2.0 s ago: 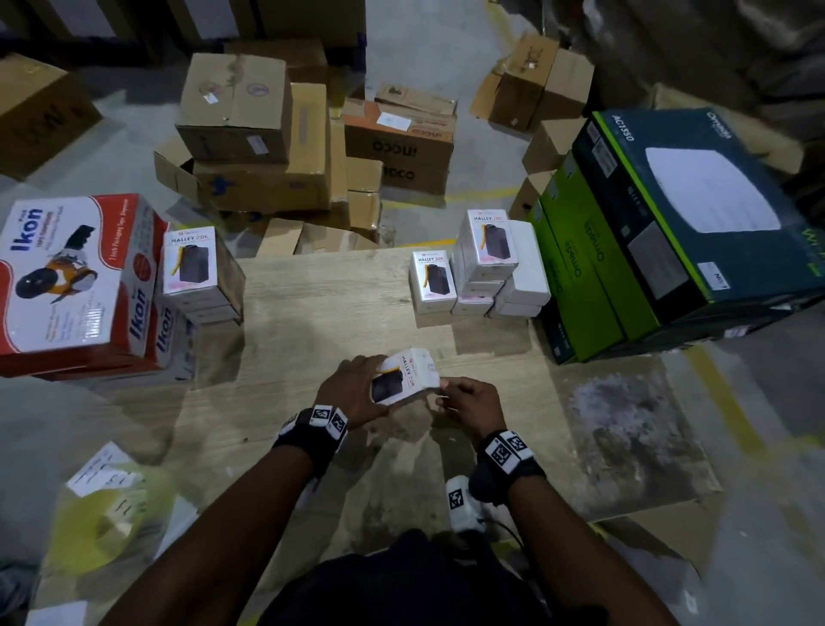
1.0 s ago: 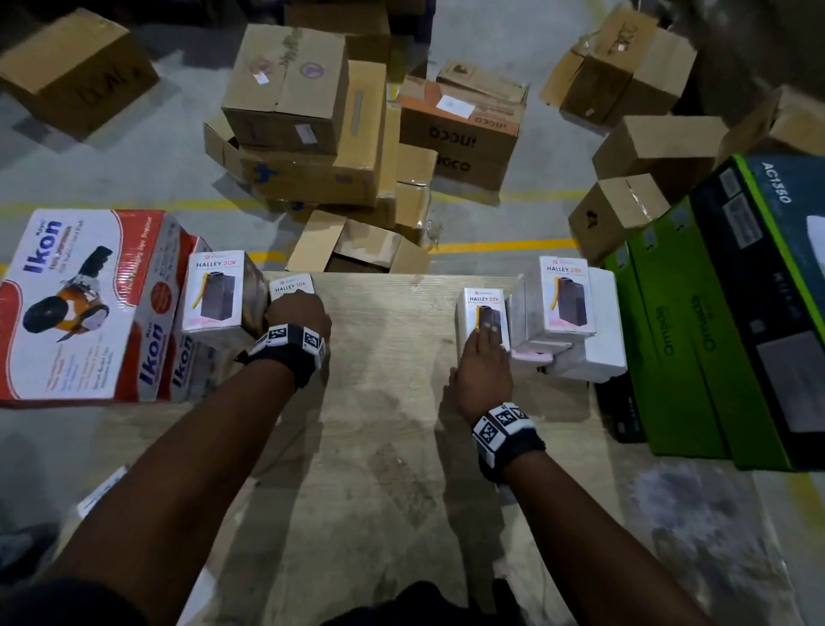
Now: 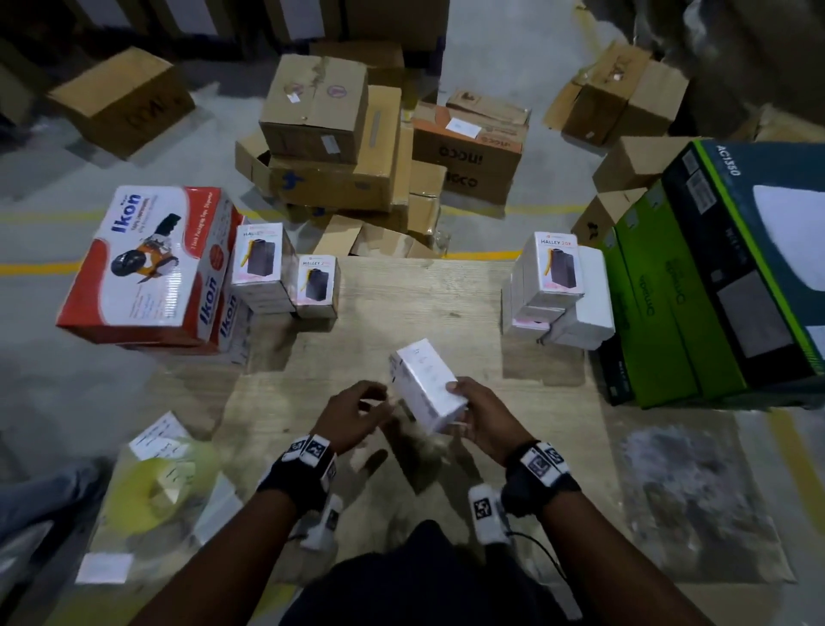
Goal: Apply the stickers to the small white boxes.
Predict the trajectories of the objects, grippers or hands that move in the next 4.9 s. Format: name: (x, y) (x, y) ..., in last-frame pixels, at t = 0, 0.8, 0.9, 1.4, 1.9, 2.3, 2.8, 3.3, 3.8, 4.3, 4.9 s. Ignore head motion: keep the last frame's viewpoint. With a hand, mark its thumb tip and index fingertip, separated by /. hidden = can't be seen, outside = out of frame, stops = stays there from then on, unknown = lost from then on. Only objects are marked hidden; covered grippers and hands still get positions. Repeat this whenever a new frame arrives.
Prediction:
small white Halley box: (427, 385) (408, 418) (413, 432) (410, 428) (413, 425) (415, 417) (418, 417) (408, 409) (397, 417) (396, 428) (396, 428)
white printed seal sticker: hidden (422, 405) (424, 419) (420, 411) (422, 408) (426, 399) (442, 414) (475, 395) (483, 390) (451, 391) (442, 396)
left hand: (399, 401)/(387, 393) (420, 458)/(393, 385) (421, 470)/(400, 382) (424, 456)/(398, 400) (425, 455)/(402, 399) (430, 446)/(405, 393) (427, 451)/(405, 388) (416, 441)/(393, 385) (421, 438)/(386, 379) (440, 391)/(441, 390) (420, 391)/(421, 389)
right hand: (443, 386)/(438, 383) (429, 409)/(434, 399) (427, 420)/(429, 402) (416, 431)/(424, 416) (428, 419)/(429, 426) (427, 418)/(429, 409) (448, 400)/(445, 409) (487, 398)/(484, 413) (498, 392)/(491, 400) (444, 403)/(442, 402) (462, 391)/(460, 393)

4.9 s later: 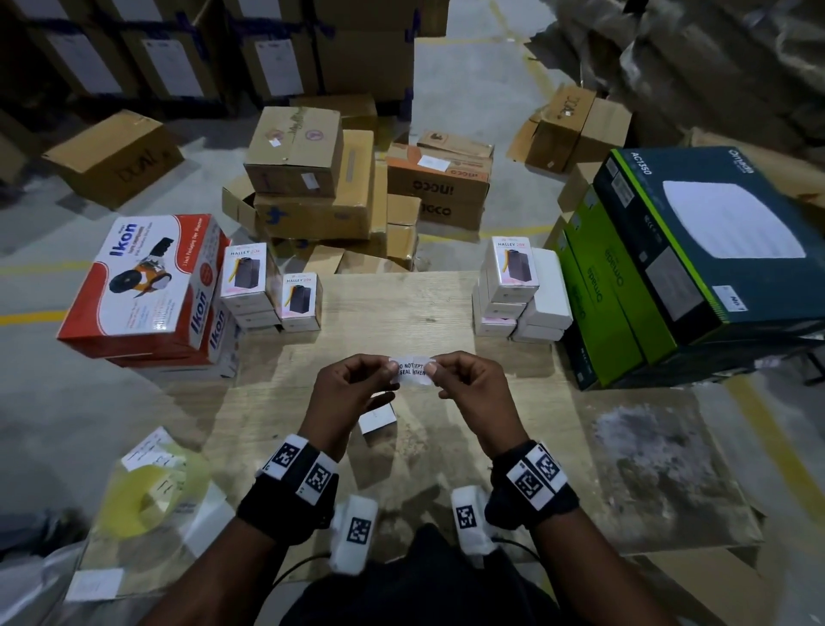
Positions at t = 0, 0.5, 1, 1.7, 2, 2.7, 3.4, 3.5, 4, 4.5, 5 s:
small white Halley box: (378, 421) (378, 421) (378, 421) (378, 421) (378, 421) (374, 407) (375, 412) (371, 411) (370, 413) (376, 411) (313, 280)
white printed seal sticker: (412, 370) (402, 381) (388, 397) (386, 399) (387, 398) (383, 399) (378, 405) (377, 405) (376, 405) (383, 403) hidden
left hand: (391, 366)/(393, 366) (377, 382)/(375, 382) (373, 400)/(371, 404) (368, 399)/(369, 403) (366, 399)/(369, 403) (370, 397)/(352, 400) (369, 412)/(359, 390) (370, 413)/(357, 390) (379, 444)/(356, 397) (389, 433)/(364, 398) (334, 290)/(308, 284)
right hand: (430, 366)/(428, 368) (420, 370)/(422, 376) (403, 385)/(404, 392) (400, 388)/(400, 396) (403, 387)/(404, 394) (395, 395)/(396, 400) (385, 394)/(384, 399) (382, 397)/(380, 402) (380, 397)/(380, 397) (400, 407)/(411, 430) (433, 349)/(433, 355)

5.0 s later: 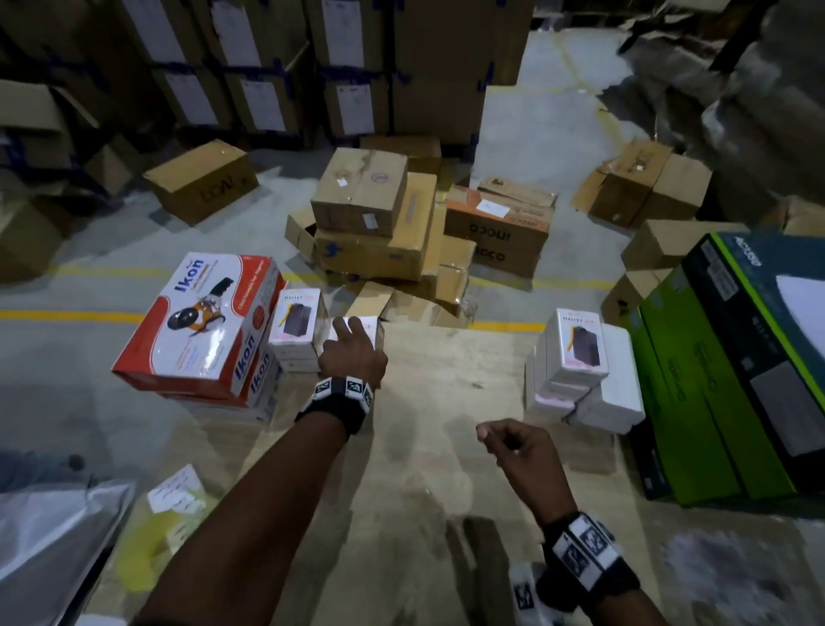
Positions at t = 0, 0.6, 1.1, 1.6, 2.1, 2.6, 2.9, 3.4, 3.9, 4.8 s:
small white Halley box: (361, 336) (340, 324) (342, 340) stops
small white Halley box: (577, 346) (578, 341) (519, 371) (478, 472) (447, 477) (443, 487) (441, 491) (441, 516) (452, 508) (405, 480)
white printed seal sticker: hidden hidden hidden (505, 434) (480, 481) (473, 492) (470, 497) (470, 480) (471, 476) (520, 496)
left hand: (381, 348)/(356, 338) (367, 338)/(353, 316) (434, 390)/(423, 380) (462, 481)/(462, 435) (426, 517)/(435, 447) (423, 522)/(433, 452) (429, 524)/(429, 451) (431, 506)/(423, 464) (438, 483)/(434, 454) (416, 520)/(381, 476)
right hand: (481, 434)/(480, 443) (550, 342)/(600, 341) (528, 384)/(533, 380) (506, 470)/(488, 455) (494, 481)/(487, 463) (478, 484)/(481, 479) (481, 485)/(485, 490) (496, 470)/(495, 473) (490, 489)/(492, 493) (525, 495)/(542, 492)

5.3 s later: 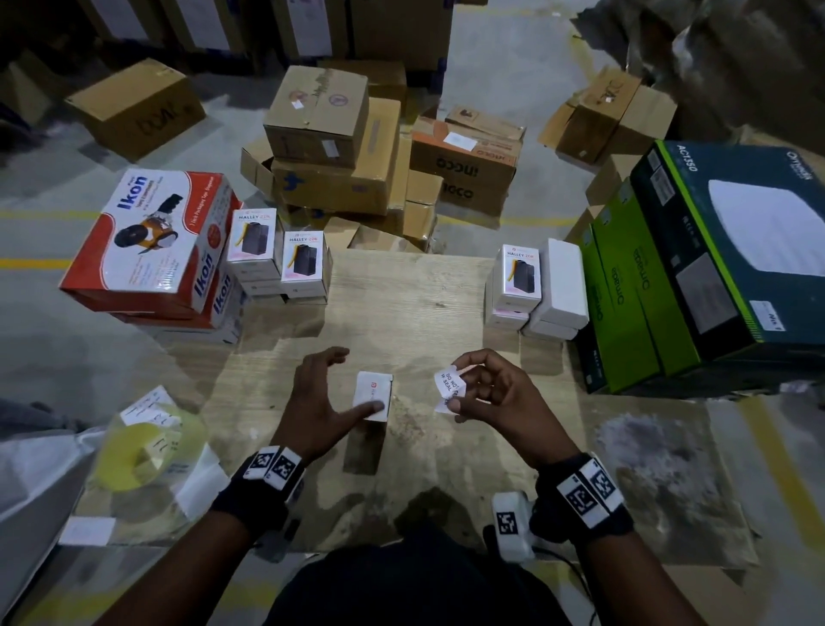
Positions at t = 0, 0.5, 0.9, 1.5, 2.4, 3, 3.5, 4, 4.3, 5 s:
small white Halley box: (371, 398) (369, 408) (369, 408) (369, 408) (369, 408) (369, 408) (369, 397) (371, 397) (370, 405) (350, 295)
white printed seal sticker: (449, 388) (424, 392) (415, 380) (408, 396) (391, 396) (387, 397) (381, 396) (380, 394) (383, 395) hidden
left hand: (378, 407)/(349, 357) (403, 390)/(405, 384) (396, 378)/(394, 381) (385, 395)/(381, 398) (370, 388)/(369, 403) (366, 392)/(363, 401) (373, 394)/(345, 377) (372, 388)/(364, 381) (370, 385)/(364, 377) (364, 310)/(324, 290)
right hand: (449, 404)/(454, 372) (436, 396)/(419, 363) (433, 384)/(431, 386) (430, 394)/(429, 403) (406, 398)/(408, 401) (397, 399)/(400, 402) (389, 401)/(391, 402) (386, 380)/(385, 398) (391, 408)/(395, 433) (452, 359)/(446, 367)

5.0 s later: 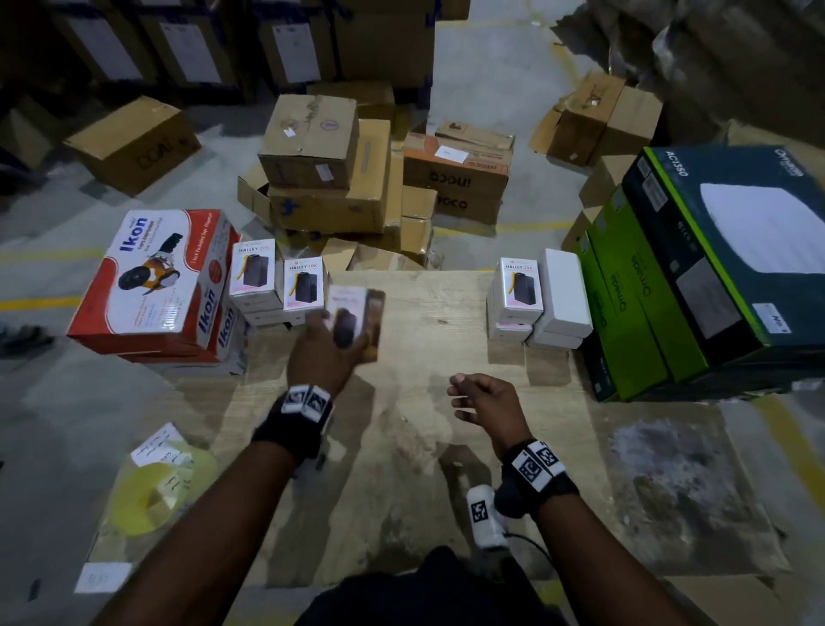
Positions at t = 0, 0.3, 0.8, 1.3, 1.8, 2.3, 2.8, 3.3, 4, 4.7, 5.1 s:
small white Halley box: (352, 323) (312, 258) (306, 253) (300, 266) stops
small white Halley box: (520, 289) (520, 289) (518, 282) (479, 298) (449, 375) (418, 406) (378, 393) (386, 425) stops
white printed seal sticker: hidden hidden hidden hidden (458, 339) (441, 389) (457, 404) (456, 410) (409, 421) (400, 424) (405, 427)
left hand: (366, 335)/(325, 317) (337, 256)/(296, 259) (331, 260)/(295, 249) (409, 336)/(401, 333) (438, 390)/(436, 350) (411, 427)/(400, 376) (395, 429)/(356, 404) (400, 473)/(351, 427) (394, 418)/(392, 418) (387, 421)/(382, 408) (382, 425)/(384, 419)
right hand: (458, 378)/(452, 385) (457, 340)/(452, 344) (496, 296)/(531, 284) (472, 312)/(497, 309) (482, 373)/(466, 364) (447, 388)/(449, 382) (470, 396)/(469, 393) (462, 416)/(460, 408) (423, 413)/(420, 414) (399, 427)/(397, 429) (420, 433)/(420, 430)

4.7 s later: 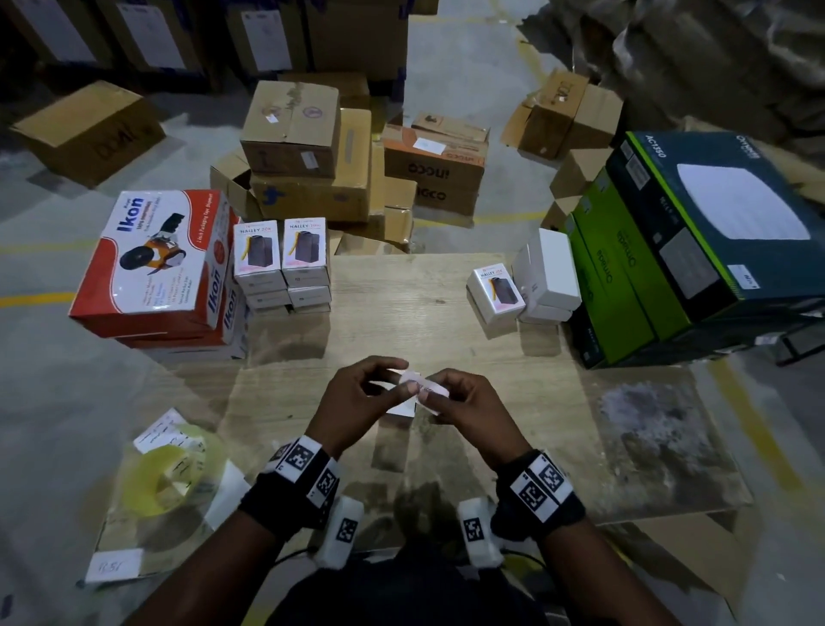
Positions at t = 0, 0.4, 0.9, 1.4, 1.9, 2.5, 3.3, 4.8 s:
small white Halley box: (401, 404) (401, 404) (401, 404) (401, 404) (401, 404) (401, 393) (397, 393) (349, 266)
white printed seal sticker: (424, 387) (422, 395) (418, 394) (417, 393) (419, 393) (412, 391) (405, 388) hidden
left hand: (412, 385)/(406, 373) (400, 394)/(401, 389) (400, 385)/(388, 374) (400, 383)/(388, 373) (401, 382)/(390, 375) (401, 384)/(379, 369) (393, 382)/(393, 367) (368, 271)/(353, 255)
right hand: (423, 391)/(421, 393) (437, 400)/(436, 398) (434, 398)/(434, 398) (431, 397)/(431, 398) (432, 398)/(432, 398) (420, 399)/(420, 399) (413, 393)/(422, 424) (485, 294)/(492, 290)

